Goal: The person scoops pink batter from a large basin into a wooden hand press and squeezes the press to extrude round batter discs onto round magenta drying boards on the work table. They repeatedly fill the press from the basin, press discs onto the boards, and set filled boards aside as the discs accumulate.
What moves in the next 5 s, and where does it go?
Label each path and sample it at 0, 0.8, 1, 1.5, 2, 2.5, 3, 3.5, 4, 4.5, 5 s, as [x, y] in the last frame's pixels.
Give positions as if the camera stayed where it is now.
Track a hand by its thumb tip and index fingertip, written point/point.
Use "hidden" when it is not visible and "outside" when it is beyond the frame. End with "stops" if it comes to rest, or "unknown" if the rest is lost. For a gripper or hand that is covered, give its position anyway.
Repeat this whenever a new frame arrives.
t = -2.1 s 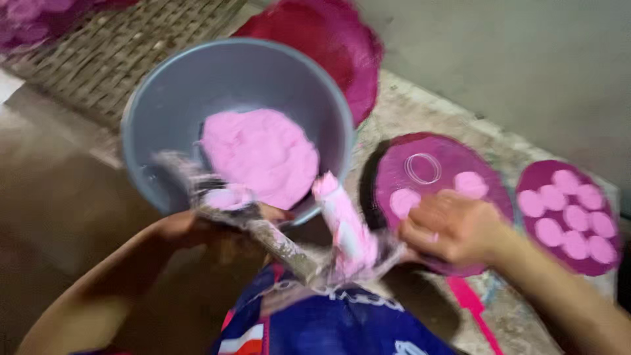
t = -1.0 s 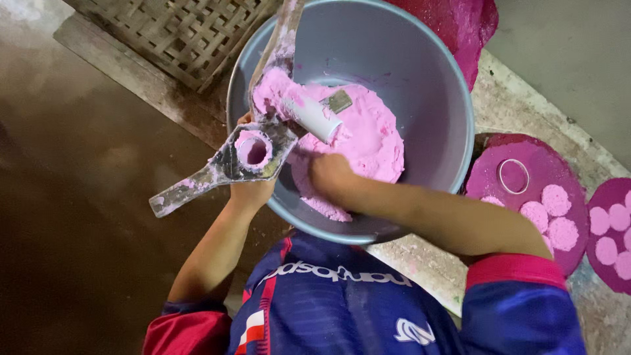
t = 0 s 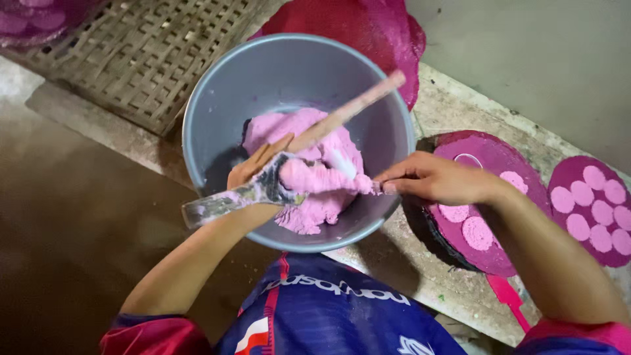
wooden hand press with brass nozzle: [281, 170] [256, 136] [247, 123] [285, 141] [268, 157] [266, 151] [247, 134] [235, 116] [190, 78] [423, 214] [451, 264]
batter-covered flat scraper knife: [350, 183] [307, 179] [328, 173] [336, 169] [326, 183] [322, 178] [327, 166] [316, 177] [269, 174] [265, 199] [265, 199]
left hand: [302, 185]/[289, 133] [279, 147]/[260, 114] [272, 146]/[255, 112] [282, 144]/[266, 101] [283, 179]/[288, 161] [277, 167]/[269, 127] [270, 154]/[262, 118] [263, 134]/[247, 107] [220, 115]/[217, 95] [385, 244]/[386, 220] [449, 294]/[454, 275]
right hand: [384, 189]/[371, 190] [321, 201]/[311, 171] [350, 195]/[340, 179] [370, 181]/[362, 173] [384, 211]/[364, 189] [374, 209]/[359, 189] [373, 198]/[359, 173] [328, 180]/[325, 164] [303, 197]/[286, 174] [525, 216]/[542, 146] [475, 305]/[514, 248]

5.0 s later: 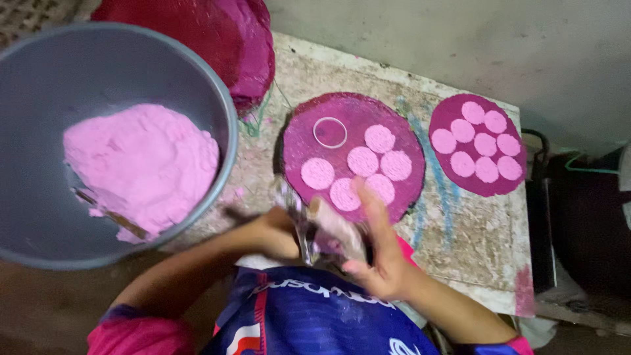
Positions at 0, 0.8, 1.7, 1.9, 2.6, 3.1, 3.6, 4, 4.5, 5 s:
wooden hand press with brass nozzle: [320, 232] [431, 209] [431, 227] [393, 213] [348, 174] [356, 168] [353, 176] [353, 165] [396, 166] [445, 185]
thin white ring mold: [330, 132] [330, 132] [332, 182] [333, 177] [333, 177] [333, 177] [333, 177] [333, 177] [334, 180] [316, 149]
left hand: [331, 261]/[339, 241] [291, 162]/[289, 148] [329, 211]/[328, 158] [340, 172]/[336, 142] [289, 108]/[299, 114] [310, 99]/[316, 110] [305, 111]/[315, 116] [303, 102]/[314, 108] [331, 204]/[331, 154] [314, 181]/[310, 124]
right hand: [343, 267]/[357, 202] [415, 266]/[409, 229] [407, 282]/[407, 243] [411, 267]/[378, 242] [375, 192]/[374, 228] [380, 188]/[387, 217] [377, 191]/[381, 226] [375, 186]/[379, 212] [427, 209]/[387, 204] [465, 231]/[427, 207]

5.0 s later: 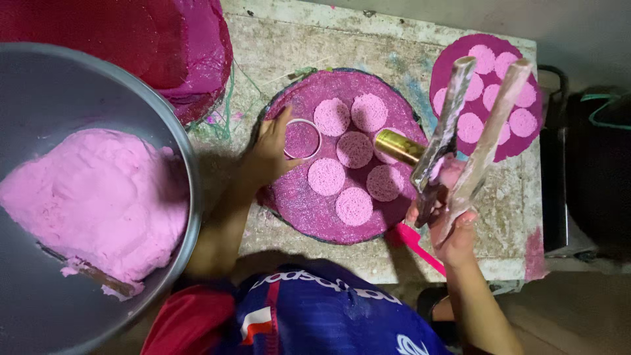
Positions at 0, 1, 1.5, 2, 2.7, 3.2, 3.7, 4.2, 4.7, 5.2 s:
wooden hand press with brass nozzle: [452, 163] [309, 130] [307, 117] [316, 113] [381, 102] [494, 189] [497, 209] [496, 201] [489, 183] [278, 325]
thin white ring mold: [301, 139] [307, 143] [310, 144] [310, 144] [307, 140] [302, 134] [285, 120] [285, 178] [300, 195] [296, 204]
left hand: [306, 165]/[290, 104] [218, 84]/[246, 97] [219, 66]/[245, 83] [232, 66]/[257, 82] [320, 138]/[291, 105] [324, 136]/[286, 94] [303, 130]/[265, 82] [300, 190]/[273, 139] [325, 198]/[287, 138] [284, 291]/[311, 278]
right hand: [476, 219]/[431, 186] [335, 141]/[352, 164] [334, 133]/[351, 141] [344, 125]/[358, 135] [407, 148]/[388, 144] [494, 220]/[465, 214] [501, 238]/[479, 220] [501, 227]/[471, 220] [477, 219]/[461, 223] [327, 332]/[313, 279]

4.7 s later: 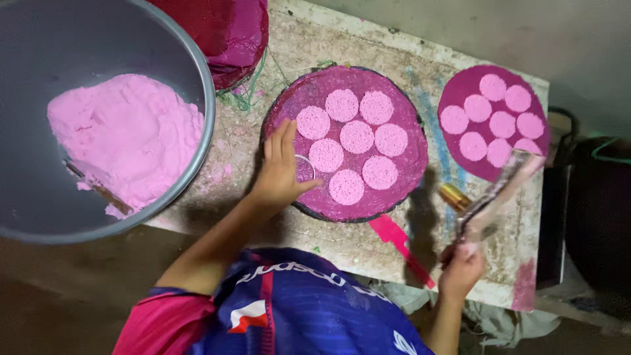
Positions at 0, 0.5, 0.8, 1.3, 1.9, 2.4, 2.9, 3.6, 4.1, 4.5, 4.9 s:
wooden hand press with brass nozzle: [488, 207] [250, 278] [161, 296] [121, 175] [45, 134] [42, 132] [24, 123] [143, 139] [124, 139] [139, 135] [90, 126]
batter-covered flat scraper knife: [100, 189] [100, 189] [100, 189] hidden hidden hidden [195, 172] [136, 155] [125, 150] [117, 151] [74, 128]
left hand: [323, 184]/[298, 118] [264, 255]/[292, 248] [153, 286]/[165, 276] [97, 211]/[122, 194] [77, 150]/[63, 136] [72, 143]/[57, 130] [60, 125]/[13, 101] [152, 161]/[147, 140] [138, 149]/[123, 114] [137, 138]/[137, 113] [111, 142]/[92, 102]
right hand: [470, 240]/[455, 245] [293, 283]/[290, 227] [191, 306]/[218, 274] [165, 104]/[124, 100] [147, 152]/[151, 151] [172, 166]/[175, 164] [211, 168]/[213, 165] [165, 167]/[150, 151] [161, 161]/[147, 147] [163, 159]/[152, 148] [156, 131]/[130, 112]

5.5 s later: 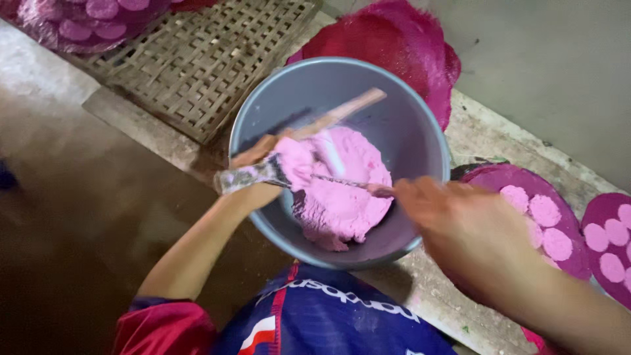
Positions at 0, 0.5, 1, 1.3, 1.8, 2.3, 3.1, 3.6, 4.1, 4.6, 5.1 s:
wooden hand press with brass nozzle: [286, 158] [300, 172] [273, 131] [286, 129] [291, 126] [386, 195] [522, 302] [565, 283] [514, 290] [515, 275] [484, 263]
batter-covered flat scraper knife: [353, 184] [330, 185] [311, 172] [333, 159] [331, 161] [330, 188] [328, 231] stops
round magenta mesh drying sheet: [523, 232] [523, 232] [523, 232] [523, 232] [523, 232] [523, 232] [523, 232] [473, 225] [524, 237] stops
left hand: [300, 172]/[297, 140] [300, 179]/[314, 153] [294, 146]/[277, 107] [303, 151]/[291, 111] [284, 120]/[278, 78] [360, 236]/[369, 228] [497, 324]/[516, 289] [421, 202]/[414, 175] [447, 193]/[497, 199] [455, 215]/[473, 200] [420, 195]/[428, 194]
right hand: [421, 222]/[397, 192] [344, 210]/[332, 182] [331, 199]/[323, 169] [347, 175]/[344, 153] [358, 178]/[348, 159] [481, 195]/[434, 129] outside/[598, 273] outside/[536, 295] [564, 330]/[478, 329] [562, 303]/[517, 318] [522, 288]/[493, 322]

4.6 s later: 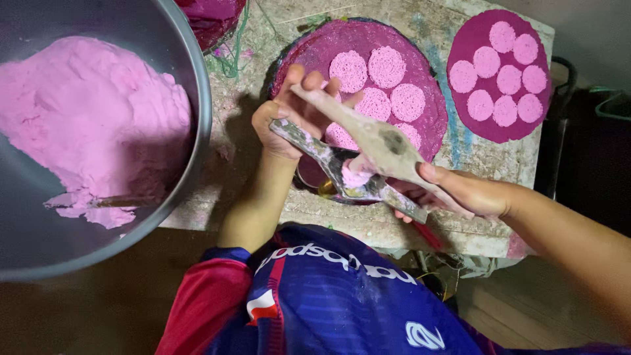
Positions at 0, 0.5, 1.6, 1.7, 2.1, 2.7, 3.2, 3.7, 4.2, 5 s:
wooden hand press with brass nozzle: [365, 158] [339, 153] [338, 139] [342, 136] [358, 137] [412, 128] [208, 16] [207, 24] stops
thin white ring mold: [314, 173] [314, 173] [314, 173] [314, 173] [314, 173] [288, 163] [243, 190] [240, 187] hidden hidden
left hand: [282, 113]/[292, 86] [256, 96]/[262, 92] [257, 64]/[273, 70] [255, 66]/[274, 73] [289, 112]/[290, 93] [304, 185]/[260, 140] [262, 202]/[230, 155] [288, 168]/[292, 150] [276, 148]/[276, 126] [276, 81]/[264, 70]
right hand: [422, 164]/[399, 186] [380, 166]/[371, 203] [372, 154]/[368, 180] [373, 156]/[367, 179] [398, 180]/[367, 164] [421, 176]/[386, 156] [197, 38]/[237, 15] [346, 110]/[353, 90] [431, 167]/[432, 159] [421, 84]/[431, 84]

